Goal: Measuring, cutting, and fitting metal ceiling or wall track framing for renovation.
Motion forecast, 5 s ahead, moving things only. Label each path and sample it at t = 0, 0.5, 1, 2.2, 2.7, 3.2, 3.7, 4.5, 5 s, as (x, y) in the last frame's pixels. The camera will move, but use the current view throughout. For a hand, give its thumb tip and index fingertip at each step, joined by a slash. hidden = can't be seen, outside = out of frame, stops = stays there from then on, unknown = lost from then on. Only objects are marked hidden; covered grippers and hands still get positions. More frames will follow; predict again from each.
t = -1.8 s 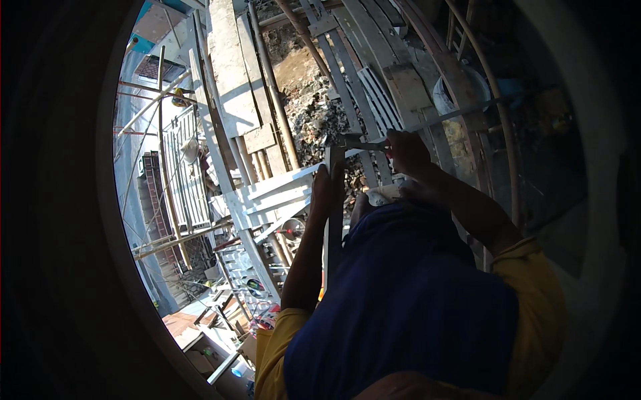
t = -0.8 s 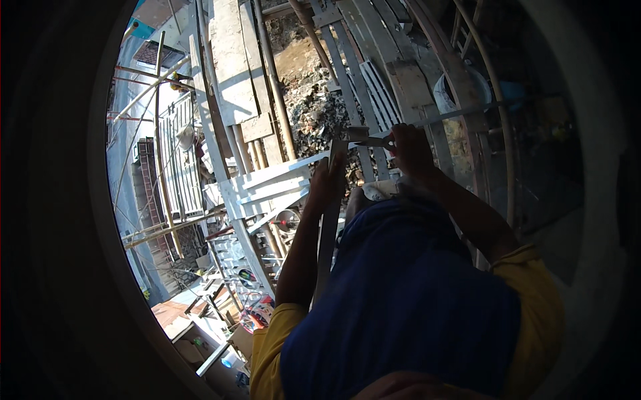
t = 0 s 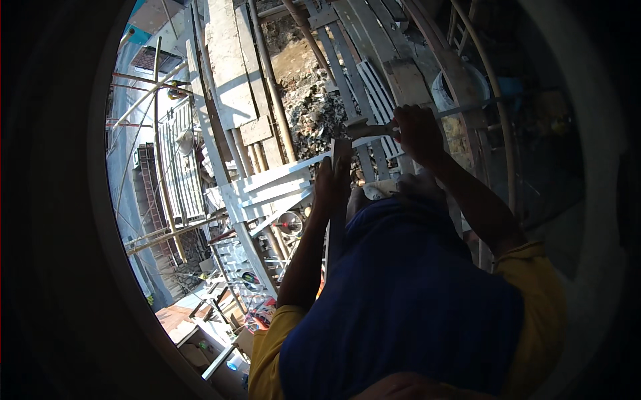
grey metal framing channel: (337, 215) (335, 214) (335, 209) (349, 204) (316, 198) (331, 187) (341, 185) (331, 227) (330, 219)
red-handled tin snips: (384, 130) (383, 128) (383, 127) (391, 142) (388, 144) (369, 158) (372, 162) stops
small metal offcut: (356, 124) (356, 122) (357, 124) hidden (314, 107) (348, 130) (349, 144) (341, 150) (344, 156)
left hand: (343, 155)/(339, 166) (344, 153)/(337, 163) (349, 155)/(343, 167) (356, 183)/(343, 178) (315, 145)/(297, 145) (346, 169)/(324, 153) (357, 185)/(337, 166) (339, 181)/(347, 184) (351, 192)/(345, 190)
right hand: (396, 136)/(398, 124) (392, 133)/(397, 121) (394, 130)/(396, 119) (395, 134)/(396, 125) (389, 163)/(392, 153) (372, 178)/(375, 166) (376, 183)/(374, 174) (383, 185)/(376, 173) (381, 181)/(384, 170)

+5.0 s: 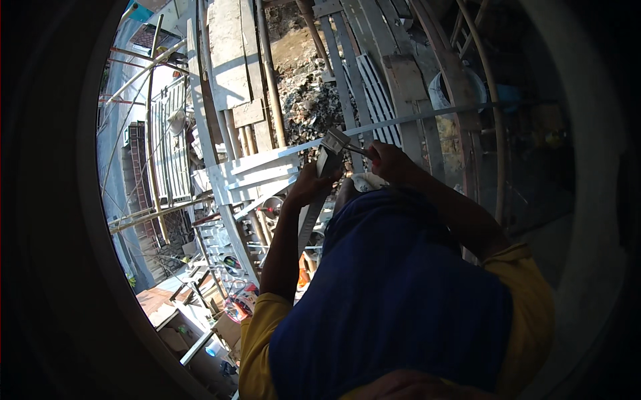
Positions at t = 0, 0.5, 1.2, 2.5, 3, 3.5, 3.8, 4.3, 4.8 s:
grey metal framing channel: (317, 202) (319, 192) (320, 181) (309, 182) (325, 175) (328, 179) (327, 177) (304, 204) (306, 201)
red-handled tin snips: (365, 153) (369, 154) (389, 134) (368, 156) (359, 160) (359, 158) (364, 158) (368, 153) (371, 162)
small metal offcut: (335, 140) (340, 141) (375, 106) hidden hidden hidden hidden hidden hidden
left hand: (340, 176)/(334, 174) (344, 169)/(328, 150) (331, 160)/(320, 149) (326, 176)/(307, 168) (339, 177)/(320, 156) (339, 186)/(330, 161) (337, 186)/(331, 165) (340, 180)/(330, 161) (338, 171)/(328, 151)
right hand: (371, 168)/(374, 157) (374, 169)/(378, 159) (377, 149)/(385, 151) (375, 176)/(376, 163) (370, 169)/(368, 156) (372, 167)/(369, 157) (375, 169)/(372, 158) (376, 168)/(377, 160) (380, 174)/(381, 160)

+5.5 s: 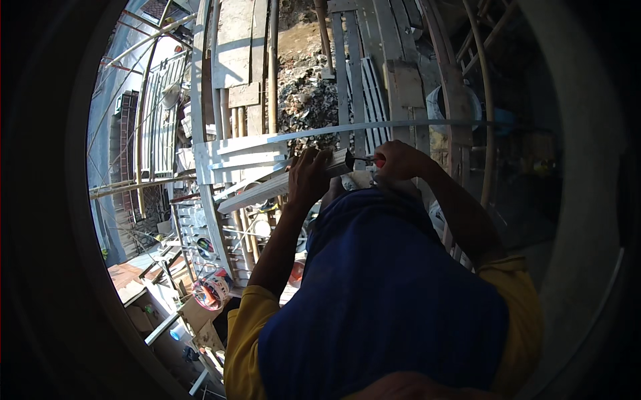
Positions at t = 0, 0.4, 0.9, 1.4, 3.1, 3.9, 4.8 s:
grey metal framing channel: (285, 184) (283, 188) (286, 188) (285, 187) (343, 172) (379, 321) (373, 310)
red-handled tin snips: (372, 160) (375, 170) (371, 165) (373, 171) (404, 144) (406, 127) (376, 148)
left hand: (325, 166)/(328, 153) (334, 175)/(335, 166) (326, 173)/(331, 161) (333, 175)/(338, 161) (352, 164)/(352, 158) (368, 322)/(368, 318) (381, 301)/(376, 315)
right hand: (386, 174)/(386, 166) (396, 186)/(383, 185) (388, 180)/(381, 171) (396, 190)/(376, 187) (402, 154)/(399, 143) (415, 138)/(405, 126) (383, 149)/(380, 145)

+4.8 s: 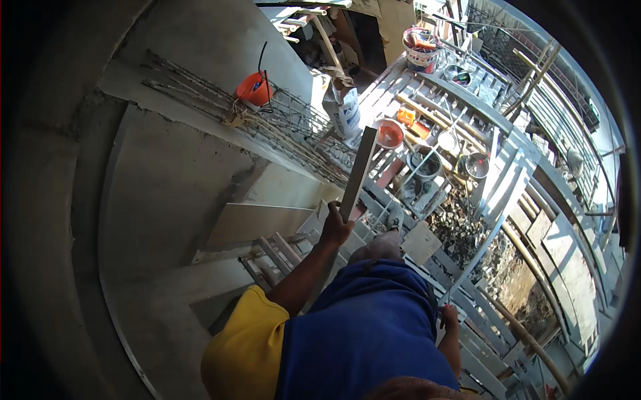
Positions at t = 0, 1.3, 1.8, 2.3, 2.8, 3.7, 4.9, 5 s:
grey metal framing channel: (347, 205) (268, 179) (198, 105) (144, 78) (128, 103) (137, 111) hidden hidden
red-handled tin snips: (447, 304) (427, 173) (423, 169) (414, 145) hidden hidden (393, 144) (401, 146)
left hand: (351, 220)/(338, 203) (279, 189)/(259, 178) (203, 93)/(184, 90) (148, 70)/(142, 70) (133, 78)/(131, 78) (136, 78)/(133, 79) (116, 92)/(113, 89) (128, 85)/(124, 83)
right hand: (442, 308)/(445, 308) (422, 180)/(432, 180) (422, 178)/(421, 176) (412, 151)/(419, 152) (427, 165)/(429, 166) (398, 135)/(403, 137) (390, 147)/(397, 146) (398, 150)/(404, 150)

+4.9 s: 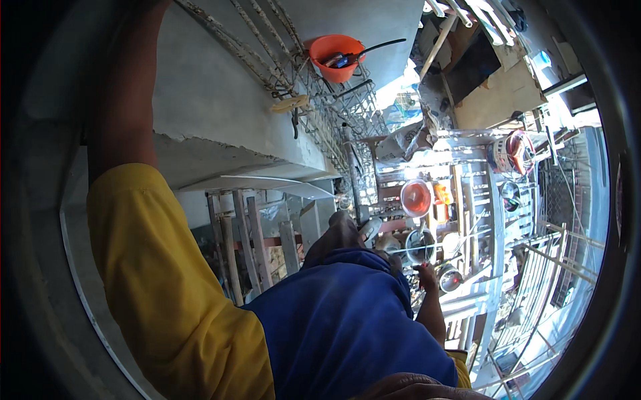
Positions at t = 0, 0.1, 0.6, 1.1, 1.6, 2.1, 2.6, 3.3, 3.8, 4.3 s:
grey metal framing channel: hidden hidden hidden (159, 42) (154, 51) (156, 55) (154, 56) (151, 52) (150, 52) (155, 42)
red-handled tin snips: (421, 266) (424, 274) (424, 274) hidden hidden hidden hidden (447, 158) (454, 173) (457, 184)
right hand: (416, 267)/(421, 270) (418, 275)/(423, 279) (419, 279)/(421, 281) (450, 218)/(454, 220) (457, 169)/(461, 169) (443, 173)/(447, 175) (441, 167)/(446, 169) (445, 169)/(448, 167) (454, 179)/(451, 181) (457, 188)/(451, 189)

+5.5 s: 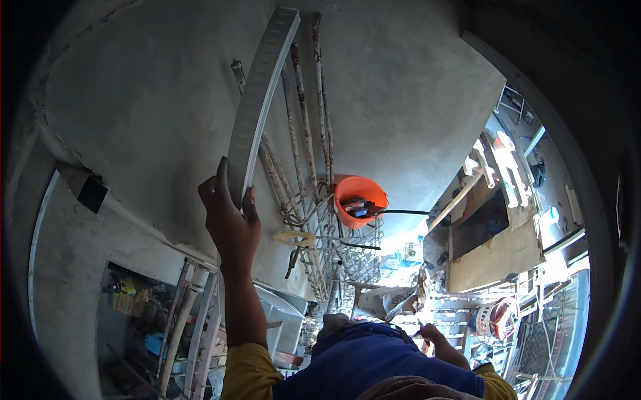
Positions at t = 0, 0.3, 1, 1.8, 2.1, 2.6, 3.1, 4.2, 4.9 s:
grey metal framing channel: (243, 155) (292, 229) (250, 257) (263, 275) (262, 275) (324, 303) (393, 343) (386, 336) (369, 342)
red-handled tin snips: (423, 335) (419, 327) (420, 337) (421, 337) (425, 339) (423, 323) (387, 320) (401, 303) (372, 301)
left hand: (251, 190)/(224, 160) (292, 264)/(267, 241) (261, 266)/(236, 253) (275, 282)/(251, 268) (273, 282)/(251, 270) (333, 326)/(320, 316) (393, 353)/(392, 335) (387, 344)/(383, 329) (375, 350)/(366, 335)
right hand: (420, 337)/(412, 336) (409, 329)/(413, 331) (414, 342)/(412, 339) (414, 342)/(415, 340) (422, 344)/(416, 343) (420, 331)/(420, 330) (381, 302)/(383, 306) (389, 312)/(391, 315) (359, 309)/(365, 313)

